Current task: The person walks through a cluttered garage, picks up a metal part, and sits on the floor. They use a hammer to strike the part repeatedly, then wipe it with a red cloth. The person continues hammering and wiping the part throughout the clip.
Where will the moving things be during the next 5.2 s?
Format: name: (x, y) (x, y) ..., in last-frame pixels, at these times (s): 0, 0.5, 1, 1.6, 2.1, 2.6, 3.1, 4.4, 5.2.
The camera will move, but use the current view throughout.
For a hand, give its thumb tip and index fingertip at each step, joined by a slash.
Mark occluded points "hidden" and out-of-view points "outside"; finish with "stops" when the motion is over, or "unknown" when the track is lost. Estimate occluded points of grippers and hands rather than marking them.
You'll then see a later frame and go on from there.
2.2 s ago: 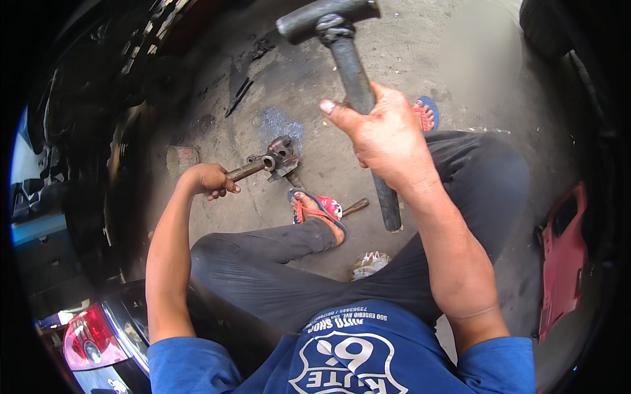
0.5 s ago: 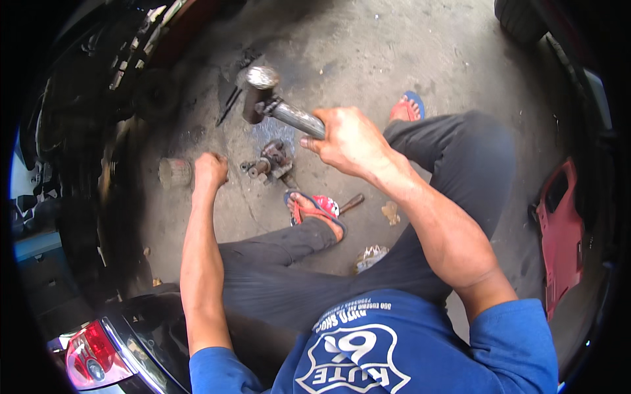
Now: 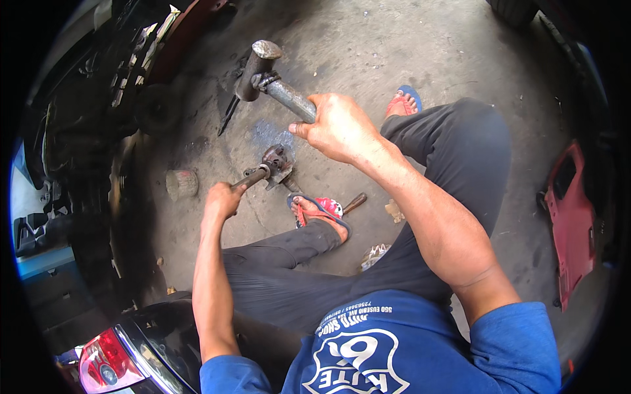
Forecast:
steel hammer: (288, 97) (296, 138) (281, 148) (288, 145) (273, 148) (273, 135) (362, 151) (361, 157) (361, 157)
thick metal rod: (248, 180) (229, 209) (233, 214) (233, 211) (225, 218) (227, 219) (231, 217) (202, 239) (212, 232)
red cloth: (329, 208) (329, 208) (329, 208) (329, 208) (329, 208) (329, 208) (329, 208) (322, 177) (309, 199)
left hand: (244, 187)/(233, 198) (220, 211)/(213, 219) (229, 218)/(222, 222) (231, 215)/(225, 222) (226, 223)/(220, 230) (228, 224)/(222, 230) (225, 217)/(220, 223) (194, 238)/(192, 241) (204, 237)/(200, 236)
right hand: (294, 130)/(311, 122) (311, 153)/(316, 153) (292, 167)/(299, 165) (310, 154)/(317, 146) (295, 147)/(294, 143) (293, 144)/(296, 134) (365, 164)/(368, 152) (324, 187)/(333, 183) (306, 209)/(318, 193)

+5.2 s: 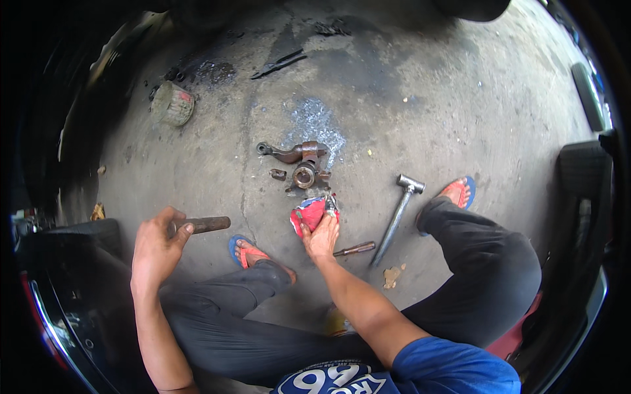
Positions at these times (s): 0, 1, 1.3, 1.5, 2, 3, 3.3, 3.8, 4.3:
thick metal rod: (200, 226) (216, 223) (219, 222) (219, 223) (216, 227) (217, 228) (219, 225) (224, 221) (240, 226)
metal steering knuckle: (306, 168) (306, 153) (306, 147) (306, 144) (319, 151) (330, 172) (333, 171) (301, 165) (315, 169)
red cloth: (313, 216) (311, 193) (306, 184) (306, 180) (360, 152) (279, 148) (280, 142) (338, 146) (385, 173)
left hand: (188, 229)/(179, 221) (203, 224)/(193, 215) (207, 225)/(197, 216) (207, 226)/(196, 217) (209, 229)/(199, 221) (212, 229)/(201, 225) (215, 234)/(205, 226) (217, 226)/(207, 216) (235, 223)/(222, 212)
right hand: (304, 225)/(325, 215) (304, 209)/(319, 204) (296, 196)/(316, 194) (290, 192)/(303, 191) (358, 140)/(352, 140) (309, 153)/(317, 136) (303, 145)/(309, 129) (339, 152)/(346, 142) (372, 170)/(376, 163)

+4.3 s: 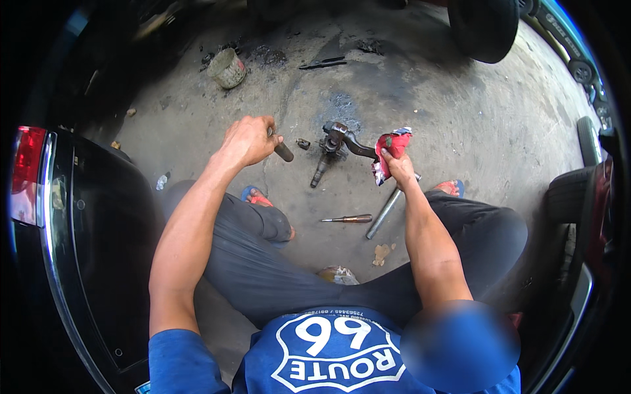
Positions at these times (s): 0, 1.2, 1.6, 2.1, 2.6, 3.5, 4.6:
thick metal rod: (279, 147) (311, 130) (325, 109) (339, 108) (341, 103) (344, 102) (338, 101)
metal steering knuckle: (337, 141) (335, 140) (336, 128) stops
red cloth: (391, 150) (383, 122) (392, 116) (395, 119) (393, 115) (398, 115) (391, 108)
left hand: (278, 141)/(268, 133) (307, 119)/(298, 120) (321, 100)/(310, 97) (340, 96)/(328, 92) (342, 87)/(330, 83) (354, 93)/(339, 87) (350, 98)/(345, 97)
right hand: (381, 149)/(385, 148) (373, 124)/(382, 132) (381, 114)/(385, 126) (383, 114)/(385, 127) (382, 114)/(385, 126) (387, 114)/(387, 123) (383, 107)/(390, 120)

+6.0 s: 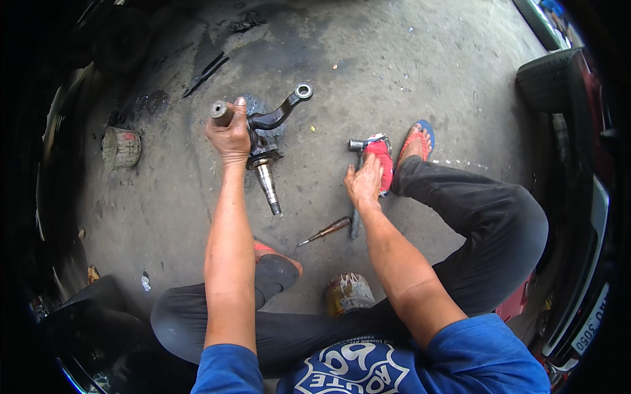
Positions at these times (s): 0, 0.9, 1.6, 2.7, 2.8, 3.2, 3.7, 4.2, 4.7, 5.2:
steel hammer: (358, 172) hidden (233, 132) (322, 101) (289, 134) (154, 75) (287, 113) (397, 157) (220, 227) (334, 175)
thick metal rod: (226, 118) (265, 96) (265, 94) (252, 97) (253, 96) (255, 96) (233, 105) (232, 114) (232, 114) (248, 127)
metal steering knuckle: (260, 144) (245, 147) (245, 151) (240, 151) (241, 152) (239, 151) (245, 148) (250, 152) (255, 148) (261, 154)
red cloth: (379, 162) (366, 164) stops
left hand: (241, 100)/(238, 114) (272, 92)/(260, 96) (272, 91)/(259, 93) (260, 92)/(249, 97) (262, 91)/(252, 97) (264, 92)/(253, 97) (242, 95)/(237, 98) (258, 108)/(250, 113) (251, 111)/(246, 115) (267, 126)/(259, 129)

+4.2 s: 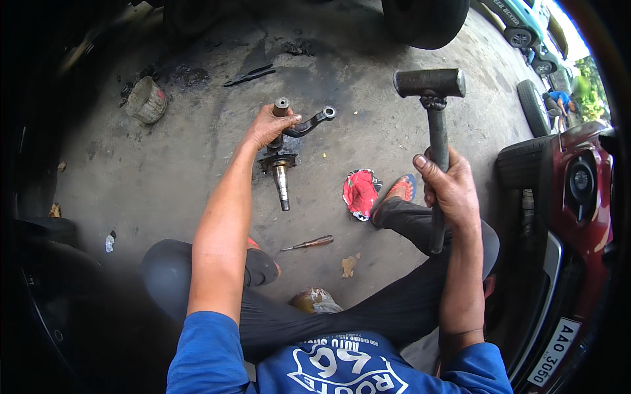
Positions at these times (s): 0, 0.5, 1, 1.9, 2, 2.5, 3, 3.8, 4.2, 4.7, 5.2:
steel hammer: (437, 138) (357, 144) (364, 175) (345, 231) (341, 228) (330, 241) stops
thick metal rod: (280, 115) (280, 116) (288, 130) (244, 142) (241, 141) (258, 129) (260, 125) (256, 71) (226, 121) (245, 121) (247, 119)
red cloth: (361, 193) (361, 193) (361, 193) (361, 193) (361, 193) (361, 189) (334, 118) (316, 119) (315, 114) stops
left hand: (302, 119)/(293, 121) (296, 120)/(289, 121) (304, 136)/(296, 136) (265, 145)/(262, 140) (254, 147)/(252, 141) (272, 136)/(266, 132) (276, 135)/(270, 130) (286, 76)/(272, 76) (246, 114)/(232, 118) (265, 116)/(250, 120) (262, 107)/(251, 114)
right hand: (412, 154)/(424, 165) (328, 143)/(337, 149) (348, 172)/(353, 179) (327, 231)/(329, 229) (324, 228)/(327, 226) (358, 208)/(363, 194) (333, 114)/(330, 117) (307, 116)/(321, 115) (309, 110)/(320, 118) (316, 111)/(326, 123) (314, 108)/(323, 120)

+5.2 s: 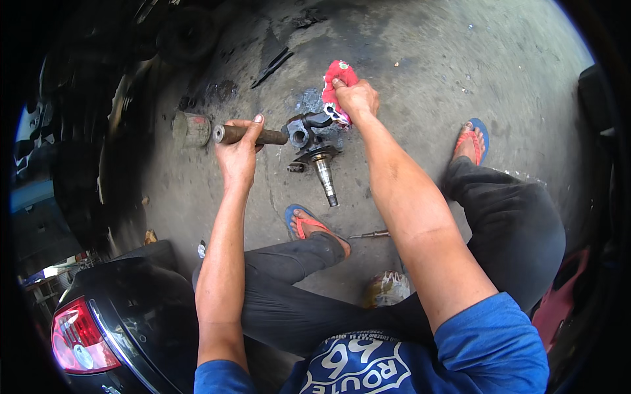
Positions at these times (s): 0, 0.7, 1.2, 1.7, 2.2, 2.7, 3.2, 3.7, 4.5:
steel hammer: (390, 228) (390, 228) (390, 228) (390, 228) (390, 228) (390, 228) (390, 228) (390, 228) (391, 215)
thick metal rod: (250, 136) (256, 136) (225, 126) (245, 129) (271, 145) (277, 141) (283, 137) (280, 141) (282, 136)
metal steering knuckle: (313, 143) (313, 141) (335, 124) (340, 124) (333, 132) (327, 137) (322, 140) (322, 140) (313, 146)
red cloth: (338, 91) (343, 88) (376, 77) (374, 77) (366, 79) (356, 81) (347, 81) (339, 79) (420, 172)
left hand: (259, 118)/(255, 128) (264, 119)/(260, 129) (236, 116)/(238, 127) (259, 121)/(257, 132) (282, 129)/(281, 136) (290, 125)/(285, 132) (299, 127)/(292, 131) stops
right hand: (335, 82)/(356, 89) (336, 80)/(361, 86) (362, 65)/(364, 75) (362, 62)/(360, 72) (356, 69)/(372, 78) (345, 72)/(370, 79) (335, 74)/(363, 79) (333, 71)/(352, 80) (381, 222)/(402, 215)

